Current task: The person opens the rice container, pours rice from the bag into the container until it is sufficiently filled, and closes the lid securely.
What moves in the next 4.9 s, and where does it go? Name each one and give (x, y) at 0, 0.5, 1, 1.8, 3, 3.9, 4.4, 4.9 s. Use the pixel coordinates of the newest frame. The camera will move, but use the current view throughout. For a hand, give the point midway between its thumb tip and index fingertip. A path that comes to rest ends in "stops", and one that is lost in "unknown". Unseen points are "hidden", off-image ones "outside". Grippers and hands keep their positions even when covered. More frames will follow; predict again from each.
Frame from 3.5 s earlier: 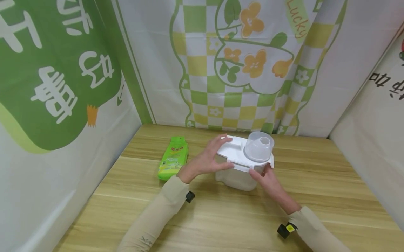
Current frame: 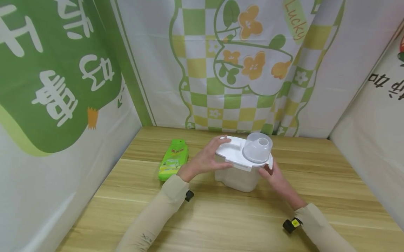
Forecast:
translucent rice container with white lid and clear cup: (242, 163) (241, 163) (240, 162) (237, 160) stops
left hand: (225, 153) (224, 153) (221, 150) (215, 147) (214, 144) (222, 152) (227, 156) (228, 157)
right hand: (254, 159) (258, 153) (256, 152) (251, 155) (244, 161) stops

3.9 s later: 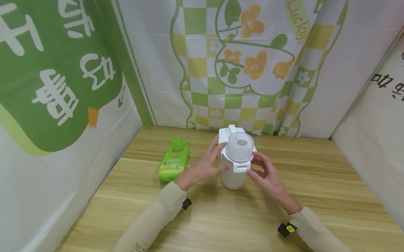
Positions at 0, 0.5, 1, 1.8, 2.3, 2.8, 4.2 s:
left hand: (222, 152) (227, 157) (228, 157) (228, 158) (228, 158) (227, 157) (231, 156)

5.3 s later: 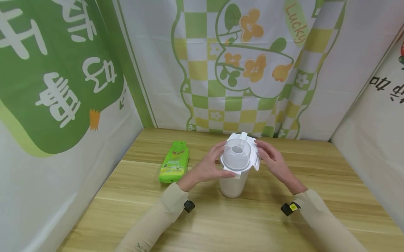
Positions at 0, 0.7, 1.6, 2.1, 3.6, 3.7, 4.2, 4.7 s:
left hand: (227, 161) (223, 159) (213, 149) (210, 147) (220, 150) stops
right hand: (250, 146) (248, 149) (249, 153) (248, 155) stops

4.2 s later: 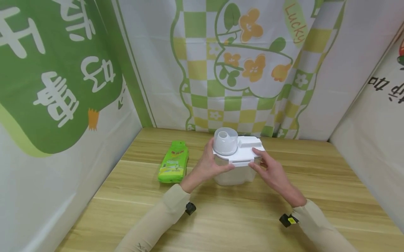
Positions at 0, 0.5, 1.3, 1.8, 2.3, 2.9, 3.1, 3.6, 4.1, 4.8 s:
right hand: (245, 157) (245, 157) (245, 157) (245, 157) (245, 158) (244, 158) (244, 158) (244, 158) (249, 157) (257, 151)

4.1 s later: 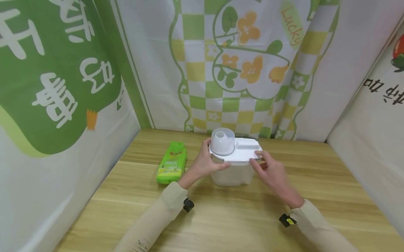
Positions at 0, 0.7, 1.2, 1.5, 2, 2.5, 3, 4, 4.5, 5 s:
left hand: (216, 151) (214, 152) (214, 154) (213, 154) (212, 151) (208, 146) (207, 144) (213, 151) (228, 162) (232, 162)
right hand: (246, 157) (254, 151) (249, 146) (247, 147) (247, 148) (247, 152) (246, 155) (242, 158) stops

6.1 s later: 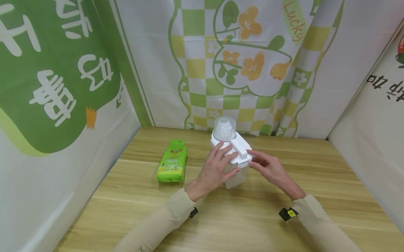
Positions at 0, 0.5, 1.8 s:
right hand: (242, 157) (241, 156) (250, 149)

